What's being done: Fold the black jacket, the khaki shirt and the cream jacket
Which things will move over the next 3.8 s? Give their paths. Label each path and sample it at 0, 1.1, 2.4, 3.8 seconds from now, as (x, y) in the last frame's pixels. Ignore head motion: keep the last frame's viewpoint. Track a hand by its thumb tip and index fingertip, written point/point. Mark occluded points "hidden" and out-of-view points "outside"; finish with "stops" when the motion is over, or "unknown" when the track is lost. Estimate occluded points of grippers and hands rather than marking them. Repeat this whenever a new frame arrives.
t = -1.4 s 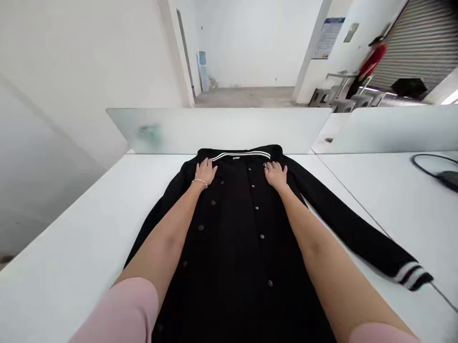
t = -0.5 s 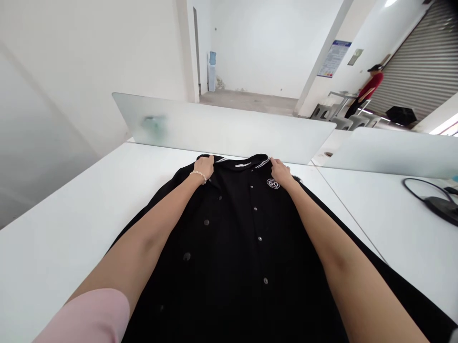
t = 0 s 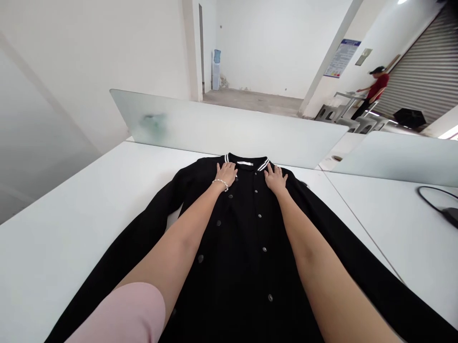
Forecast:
black jacket with white stripes: (242, 243) (251, 268) (239, 259) (241, 270)
left hand: (237, 171)/(237, 168) (255, 188)/(253, 177) (269, 207)/(269, 196) (223, 215)/(226, 198)
right hand: (266, 171)/(269, 165) outside outside/(289, 321) outside

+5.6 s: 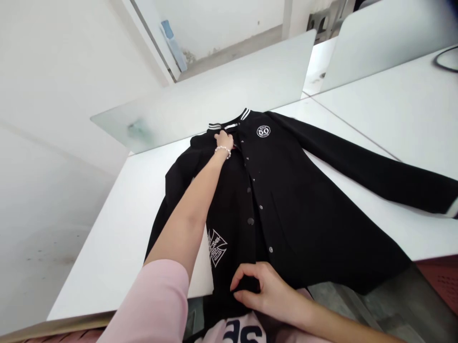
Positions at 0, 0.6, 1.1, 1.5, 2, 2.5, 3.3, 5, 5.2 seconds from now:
black jacket with white stripes: (258, 195) (259, 198) (260, 195) (260, 193) (258, 199) (257, 202) (254, 208) (252, 190) (253, 201)
left hand: (230, 135)/(232, 136) (238, 141)/(237, 134) (228, 138)/(234, 133) (229, 135)/(229, 129) (235, 162)/(237, 154) (232, 166)/(233, 157) (208, 275)/(219, 263) (199, 308)/(202, 302) (210, 328)/(213, 329)
right hand: (237, 296)/(232, 293) (247, 307)/(230, 298) (250, 294)/(231, 287) (249, 290)/(229, 284) (242, 285)/(231, 290) (273, 329)/(276, 287) outside/(266, 312) (264, 273)/(271, 278) (290, 294)/(295, 296)

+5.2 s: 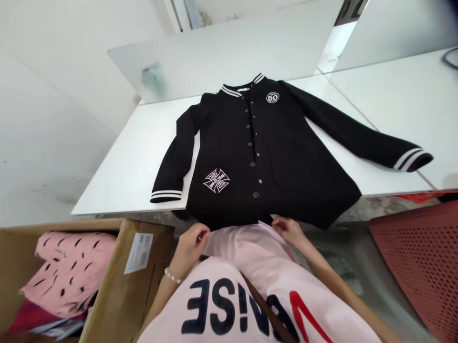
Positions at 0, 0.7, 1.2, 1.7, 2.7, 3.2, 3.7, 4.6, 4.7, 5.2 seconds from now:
black jacket with white stripes: (255, 151) (259, 159) (258, 148) (255, 144) (255, 149) stops
left hand: (206, 232)/(208, 234) (279, 148)/(278, 147) (283, 131)/(281, 119) (269, 134)/(262, 129) (281, 146)/(289, 146) (231, 64)/(228, 63) (200, 89)/(201, 97) (198, 97)/(194, 93) (198, 98)/(193, 96) (208, 99)/(205, 96)
right hand: (270, 223)/(273, 227) (408, 148)/(449, 140) (418, 76)/(420, 68) (289, 101)/(271, 95) (315, 95)/(317, 92) (312, 81)/(313, 80) (294, 91)/(289, 87) (290, 88)/(292, 86) (280, 93)/(287, 92) (296, 95)/(296, 89)

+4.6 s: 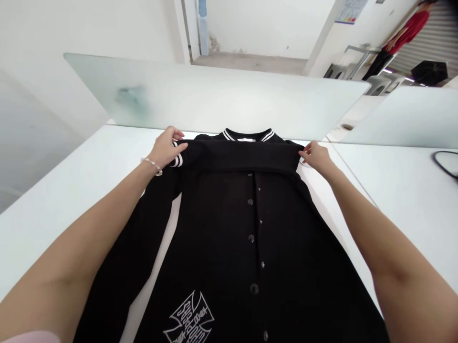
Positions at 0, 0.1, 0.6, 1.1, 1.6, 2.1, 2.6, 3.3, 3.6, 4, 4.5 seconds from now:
black jacket with white stripes: (250, 229) (250, 230) (252, 229) (252, 227) (251, 231) (251, 234) (249, 239) (249, 235) (249, 239) (242, 259) (246, 254)
left hand: (186, 144)/(181, 137) (186, 145)/(180, 139) (199, 148)/(195, 142) (204, 159)/(197, 152) (181, 167)/(176, 158) (163, 231)/(160, 222) (88, 198)/(89, 204) (117, 215)/(112, 211) (89, 203)/(86, 205) (98, 204)/(96, 212) (154, 186)/(154, 172)
right hand: (299, 153)/(302, 152) (288, 158)/(295, 158) (308, 168)/(307, 159) (266, 163)/(262, 153) (250, 170)/(249, 159) (250, 171)/(251, 161) (241, 183)/(236, 169) (195, 179)/(199, 168) (196, 180)/(199, 168) (201, 203)/(189, 196) (194, 265)/(193, 245)

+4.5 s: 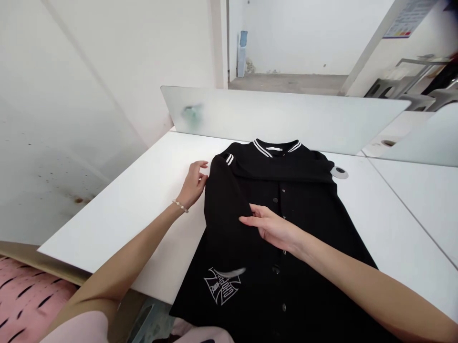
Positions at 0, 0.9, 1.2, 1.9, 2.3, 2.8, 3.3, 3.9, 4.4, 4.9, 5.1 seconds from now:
black jacket with white stripes: (274, 231) (274, 232) (275, 232) (273, 227) (273, 227) (274, 228) (273, 227) (276, 225) (277, 256) stops
left hand: (207, 174)/(208, 165) (205, 172)/(217, 160) (207, 167)/(216, 160) (241, 148)/(245, 142) (240, 165)/(241, 159) (245, 149)/(238, 145) (244, 158)/(235, 147) (250, 143)/(244, 138) (200, 224)/(220, 224) (205, 228)/(218, 231) (213, 193)/(216, 190)
right hand: (239, 222)/(236, 214) (273, 271)/(265, 254) (280, 235)/(273, 237) unknown

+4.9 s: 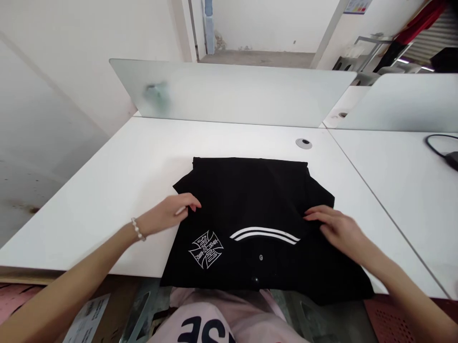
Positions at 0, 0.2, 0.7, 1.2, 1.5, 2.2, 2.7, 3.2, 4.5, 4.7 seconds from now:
black jacket with white stripes: (258, 221) (258, 220) (258, 223) (260, 178) (256, 210) (258, 207) (258, 206) (258, 205) (202, 215) (203, 216)
left hand: (186, 205)/(200, 206) (190, 171)/(193, 168) (208, 168)/(202, 159) (203, 113)/(190, 95) (185, 225)/(185, 224) (258, 211)/(260, 190) (271, 238)/(278, 214) (254, 202)/(263, 199) (184, 178)/(174, 173) (182, 180)/(174, 173)
right hand: (323, 222)/(305, 216) (325, 184)/(317, 180) (299, 175)/(303, 166) (332, 112)/(351, 100) (342, 244)/(339, 235) (343, 210)/(336, 208) (324, 220)/(333, 208) (317, 205)/(330, 198) (197, 237)/(182, 227) (214, 176)/(215, 162)

